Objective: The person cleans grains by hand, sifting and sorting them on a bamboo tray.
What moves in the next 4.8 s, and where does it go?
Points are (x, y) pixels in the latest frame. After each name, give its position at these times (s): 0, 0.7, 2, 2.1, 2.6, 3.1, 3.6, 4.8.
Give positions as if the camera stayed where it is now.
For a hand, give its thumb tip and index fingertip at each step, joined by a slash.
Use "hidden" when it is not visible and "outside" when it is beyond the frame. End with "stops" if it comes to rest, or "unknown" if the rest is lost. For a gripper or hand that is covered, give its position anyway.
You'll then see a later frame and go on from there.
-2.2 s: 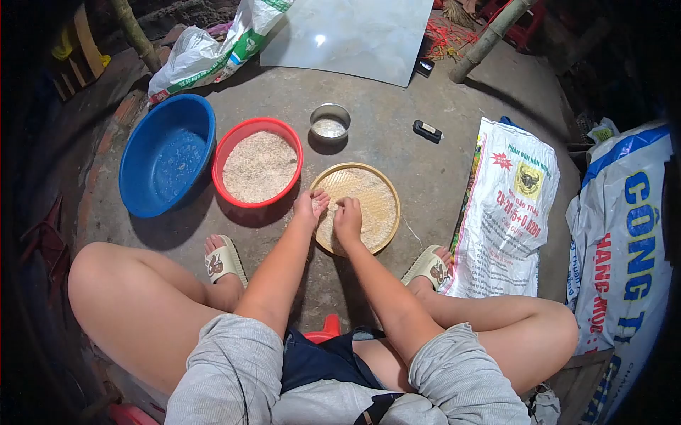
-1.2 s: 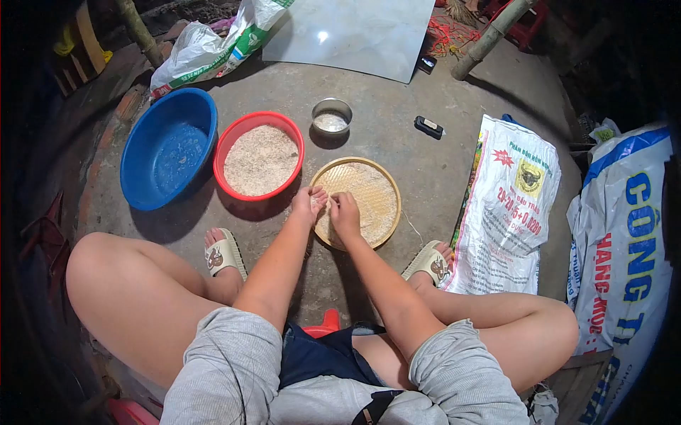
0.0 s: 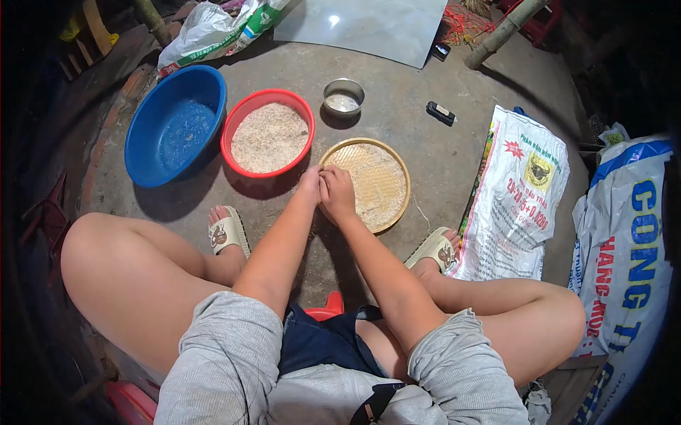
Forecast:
left hand: (321, 165)/(330, 166) (324, 164)/(330, 168) (336, 100)/(340, 100) (337, 94)/(340, 98) (331, 72)/(342, 81) (315, 143)/(327, 138) (327, 166)/(339, 166) (297, 176)/(309, 176)
right hand: (322, 182)/(323, 175) (371, 178)/(383, 164) unknown

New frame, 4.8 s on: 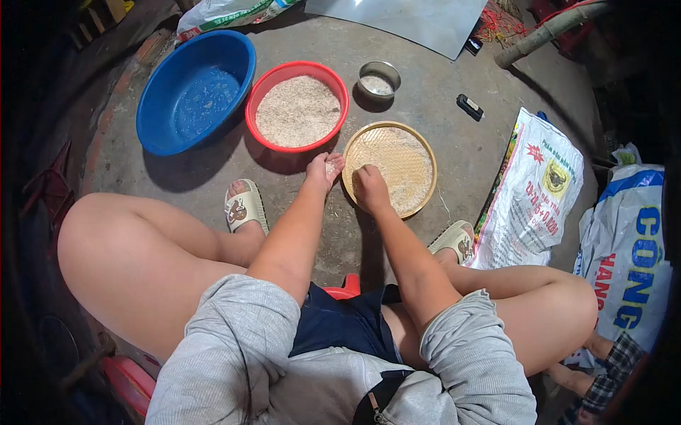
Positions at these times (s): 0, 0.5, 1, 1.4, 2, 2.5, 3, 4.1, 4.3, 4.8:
left hand: (325, 153)/(337, 154) (333, 147)/(344, 149) (341, 138)/(350, 141) (332, 147)/(336, 155) (348, 125)/(357, 130) (351, 146)/(354, 155) (347, 146)/(353, 155) (355, 140)/(364, 142) (371, 103)/(380, 101) (354, 136)/(348, 133)
right hand: (358, 180)/(358, 174) (365, 156)/(368, 145) (353, 150)/(353, 146) (356, 171)/(356, 154) (355, 137)/(355, 132) (367, 175)/(371, 158) (358, 187)/(361, 183) (390, 160)/(406, 145) stops

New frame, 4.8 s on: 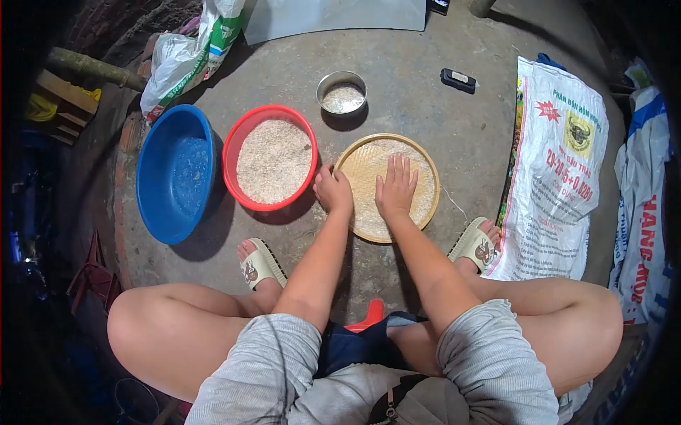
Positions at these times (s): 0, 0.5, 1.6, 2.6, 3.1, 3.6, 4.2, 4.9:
round woven bamboo tray: (386, 188) (384, 188) (399, 197) (387, 198) (384, 200) (372, 199) (393, 203) (392, 195)
left hand: (333, 169)/(327, 166) (338, 187)/(329, 192) (351, 189)/(345, 199) (338, 190)/(333, 195) (333, 192)/(328, 196) (323, 193)/(321, 207) (347, 189)/(344, 205) (345, 185)/(345, 197)
right hand: (380, 179)/(394, 158) (437, 177)/(442, 182) (454, 184)/(451, 190) (444, 183)/(441, 186) (439, 184)/(437, 190) (425, 179)/(425, 185) (446, 186)/(445, 196) (444, 184)/(446, 188)

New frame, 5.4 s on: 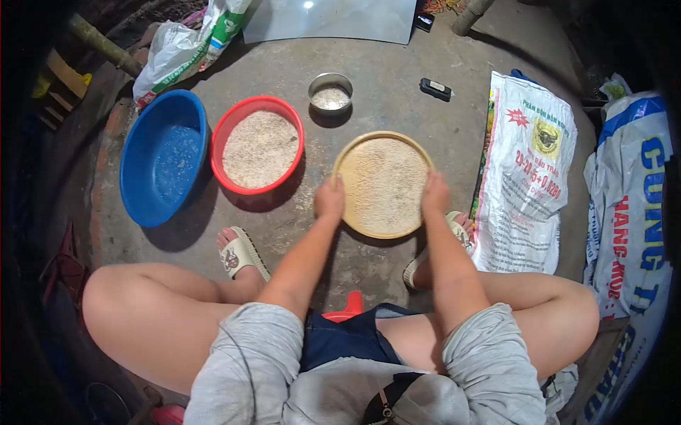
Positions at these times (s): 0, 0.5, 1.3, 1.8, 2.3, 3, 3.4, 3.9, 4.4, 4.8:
round woven bamboo tray: (383, 185) (356, 180) stops
left hand: (339, 176)/(334, 184) (340, 180)/(327, 157) (385, 195)/(395, 182) (378, 140)/(377, 151) (538, 74)/(490, 71) (241, 169)/(249, 152) (313, 104)/(313, 106) (343, 172)/(344, 171) (338, 184)/(340, 177) (335, 176)/(339, 179)
right hand: (431, 172)/(433, 180) (403, 177)/(407, 180) (405, 176)/(408, 180) (386, 137)/(378, 139) (453, 35)/outside (403, 124)/(417, 132) (368, 89)/(372, 97) (344, 86)/(350, 70) (354, 197)/(354, 173) (343, 194)/(349, 191)

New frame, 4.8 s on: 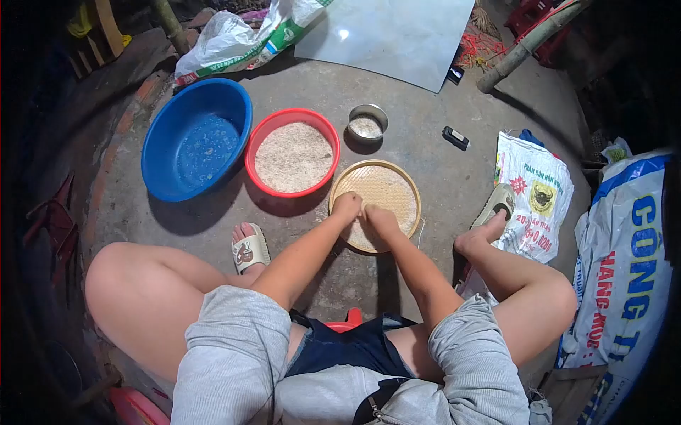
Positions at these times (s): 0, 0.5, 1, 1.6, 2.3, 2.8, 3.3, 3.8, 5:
left hand: (360, 197)/(361, 201) (336, 181)/(344, 184) (341, 189)/(348, 194) (333, 192)/(338, 198) (338, 192)/(344, 197) (356, 125)/(354, 127) (355, 207)/(356, 199) (352, 185)/(361, 188) (337, 189)/(342, 193)
right hand: (364, 214)/(370, 214) (356, 204)/(362, 192) (352, 202)/(355, 199) (377, 216)/(378, 212) (366, 216)/(370, 201) (366, 215)/(373, 196) (362, 233)/(359, 222) (354, 203)/(356, 194) (393, 215)/(396, 214)

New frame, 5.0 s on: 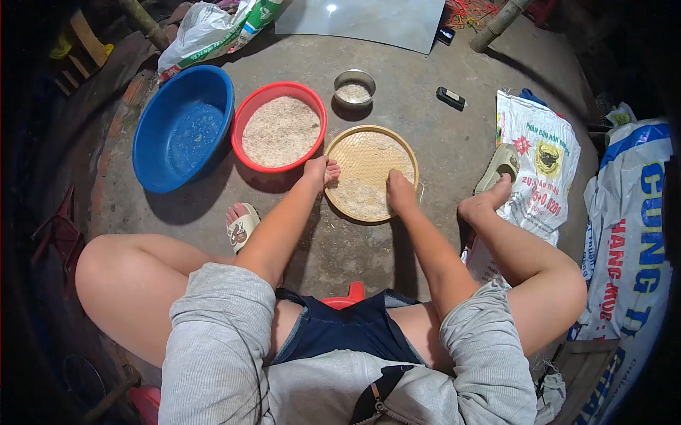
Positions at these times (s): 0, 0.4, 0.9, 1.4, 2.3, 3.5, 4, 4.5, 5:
left hand: (328, 158)/(333, 163) (338, 153)/(346, 157) (329, 155)/(339, 160) (411, 59)/(418, 75) (379, 32)/(371, 3) (299, 151)/(286, 146) (301, 132)/(284, 123) (278, 106)/(268, 100) (290, 111)/(292, 112)
right hand: (388, 181)/(392, 180) (346, 173)/(349, 164) (382, 182)/(385, 177) (408, 79)/(396, 81) (462, 27)/(492, 42) (350, 80)/(356, 82) (316, 107)/(324, 89) (318, 112)/(326, 93) (306, 107)/(305, 86)

